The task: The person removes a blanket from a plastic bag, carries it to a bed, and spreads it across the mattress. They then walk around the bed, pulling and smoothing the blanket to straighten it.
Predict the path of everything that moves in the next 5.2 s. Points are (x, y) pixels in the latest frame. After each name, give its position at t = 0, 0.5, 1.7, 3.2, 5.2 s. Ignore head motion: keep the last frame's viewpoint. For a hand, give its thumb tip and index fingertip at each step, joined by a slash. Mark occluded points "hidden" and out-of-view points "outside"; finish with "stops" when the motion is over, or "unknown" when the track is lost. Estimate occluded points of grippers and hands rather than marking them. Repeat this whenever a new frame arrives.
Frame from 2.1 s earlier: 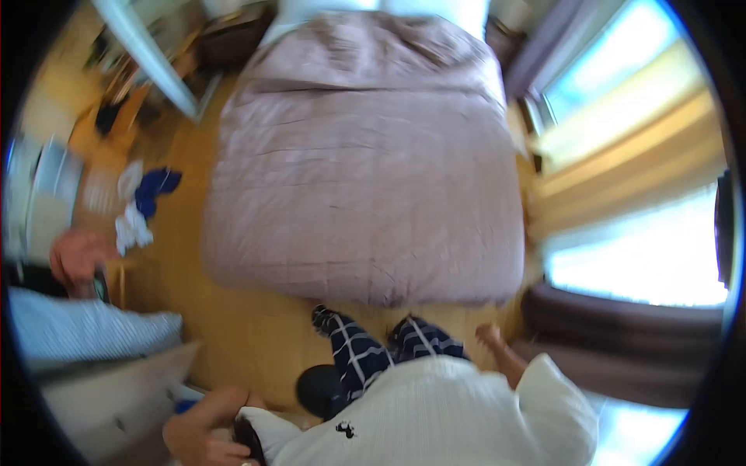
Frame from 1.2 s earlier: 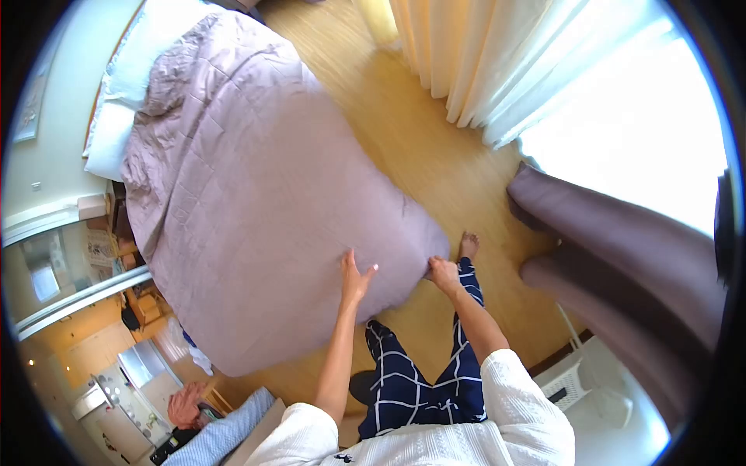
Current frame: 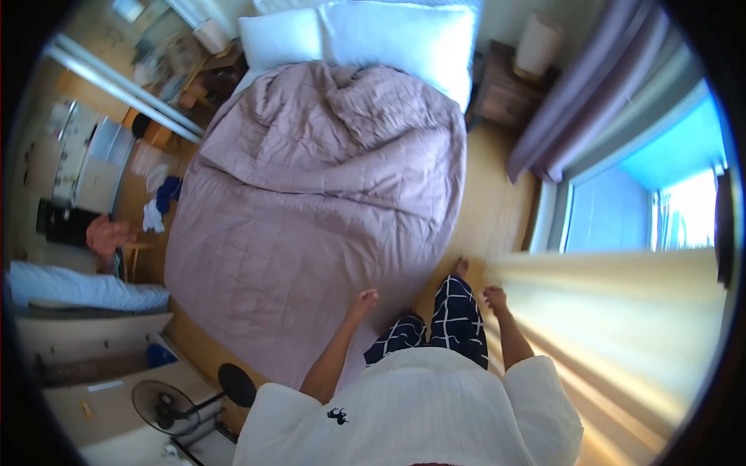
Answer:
mauve quilted blanket: (309, 216) (331, 134) (388, 79) (312, 224) (312, 224)
left hand: (377, 295)/(377, 292) (426, 111)/(414, 117) (437, 115)/(434, 118) (466, 364)/(459, 364) (121, 321)/(123, 318)
right hand: (484, 290)/(484, 290) (435, 110)/(437, 111) outside (438, 223)/(440, 222) (197, 301)/(198, 300)

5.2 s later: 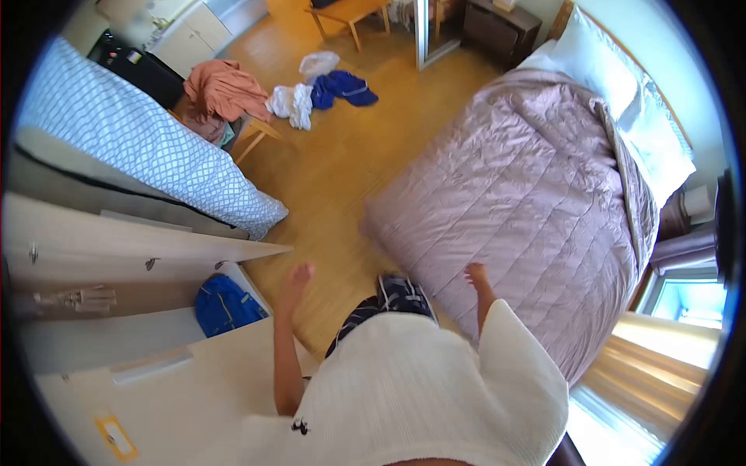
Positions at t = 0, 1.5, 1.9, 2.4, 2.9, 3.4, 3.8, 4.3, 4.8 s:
mauve quilted blanket: (530, 210) (530, 210) (530, 210) (586, 92) (577, 103) (565, 115) (548, 115) (547, 106) (539, 99)
left hand: (314, 271)/(315, 264) outside (524, 28)/(524, 31) (553, 61)/(557, 65) (528, 29)/(533, 32) (526, 26)/(528, 29) (514, 22)/(516, 24) (514, 17)/(516, 17) (505, 6)/(508, 7)
right hand: (466, 270)/(465, 268) (431, 134)/(432, 139) (543, 55)/(550, 60) (565, 54)/(564, 54) (556, 82)/(567, 86) (517, 74)/(514, 78) (518, 82)/(506, 90) (464, 67)/(464, 73) (463, 77)/(464, 81)

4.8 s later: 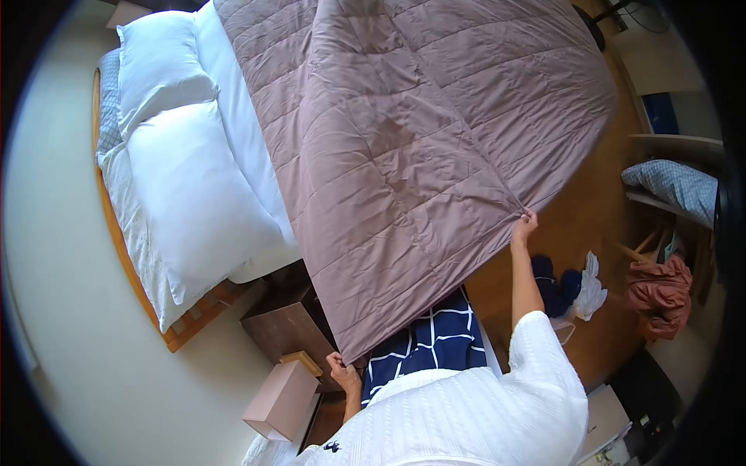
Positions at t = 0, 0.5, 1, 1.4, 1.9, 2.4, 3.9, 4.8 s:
mauve quilted blanket: (420, 122) (420, 120) (423, 59) (406, 3) (373, 72) (311, 239) (376, 79) (371, 90)
left hand: (347, 362)/(341, 358) (346, 362)/(336, 350) (351, 332)/(364, 315) (206, 281)/(209, 266) unknown
right hand: (524, 215)/(526, 208) (533, 212)/(530, 208) (587, 221)/(577, 207) (554, 93)/(545, 94) unknown

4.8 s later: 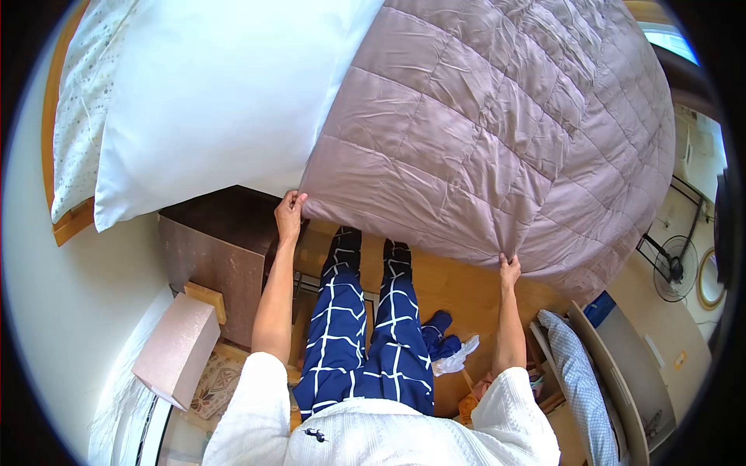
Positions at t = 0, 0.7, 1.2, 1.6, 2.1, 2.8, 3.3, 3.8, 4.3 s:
mauve quilted blanket: (507, 128) (519, 156) (576, 185) (586, 179) (606, 222) (433, 77) (433, 77) (433, 77) (642, 82)
left hand: (305, 195)/(300, 199) (423, 238)/(434, 219) (487, 259)/(506, 233) (555, 270)/(561, 260) (583, 311)/(588, 301) (592, 291)/(591, 278) (618, 247)/(613, 244) (656, 182)/(652, 179) (665, 118)/(660, 112)
right hand: (502, 252)/(508, 252) (501, 268)/(508, 268) (542, 323)/(543, 322) (596, 285)/(599, 288) (611, 302)/(609, 298) (609, 296)/(609, 292) (640, 260)/(639, 258) (668, 176)/(667, 177) (647, 92)/(641, 96)

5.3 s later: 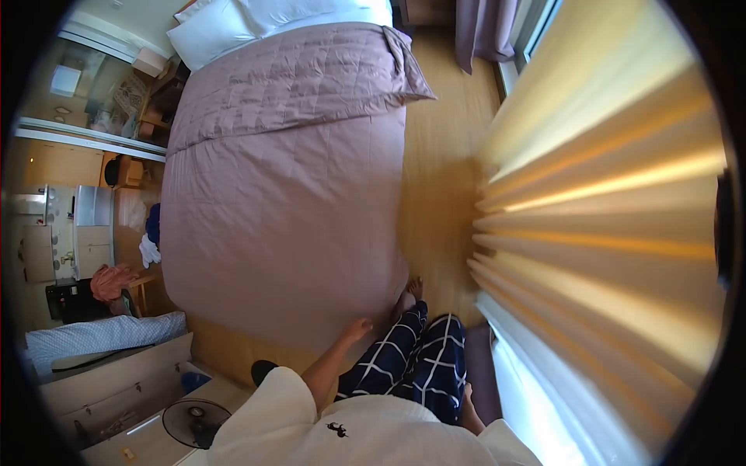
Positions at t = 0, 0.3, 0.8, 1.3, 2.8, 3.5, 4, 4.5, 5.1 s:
mauve quilted blanket: (286, 186) (286, 186) (293, 157) (315, 137) (318, 161) (345, 165) (352, 174) (350, 167) (329, 197)
left hand: (372, 325)/(368, 319) (387, 202)/(383, 203) (371, 113)/(369, 129) (402, 109)/(402, 114) (383, 133)/(385, 147) (403, 99)/(407, 106) (402, 104)/(409, 108) (401, 114)/(396, 126) (374, 282)/(390, 285)
right hand: (460, 375)/(455, 377) (493, 281)/(490, 288) (385, 24)/(392, 25) (436, 22)/(434, 25) (387, 17)/(390, 22) (390, 5)/(393, 4) (396, 20)/(396, 15) (362, 48)/(357, 46) (328, 108)/(319, 96)

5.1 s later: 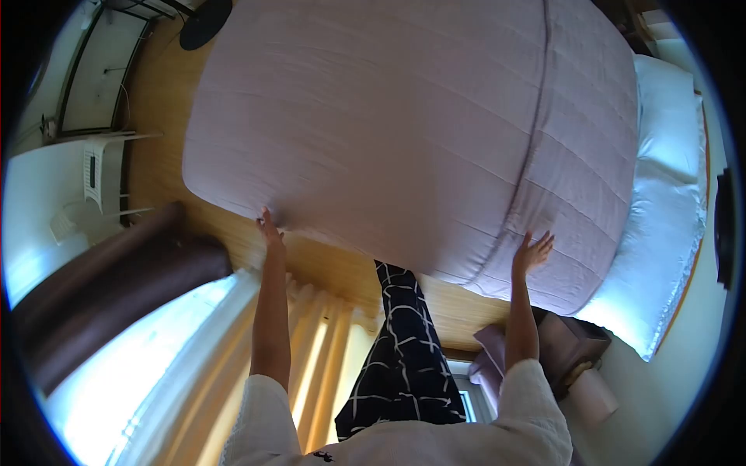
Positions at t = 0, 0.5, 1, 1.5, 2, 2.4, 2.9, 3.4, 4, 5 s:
mauve quilted blanket: (408, 134) (381, 114) (396, 79) (423, 57) (423, 57) outside outside (449, 74) stops
left hand: (264, 208)/(261, 216) (184, 170)/(203, 175) (157, 198)/(161, 202) (132, 173)/(136, 177) outside outside outside outside unknown
right hand: (518, 228)/(540, 226) (361, 123)/(390, 110) (183, 152)/(190, 143) (226, 69)/(239, 52) outside outside outside outside outside outside

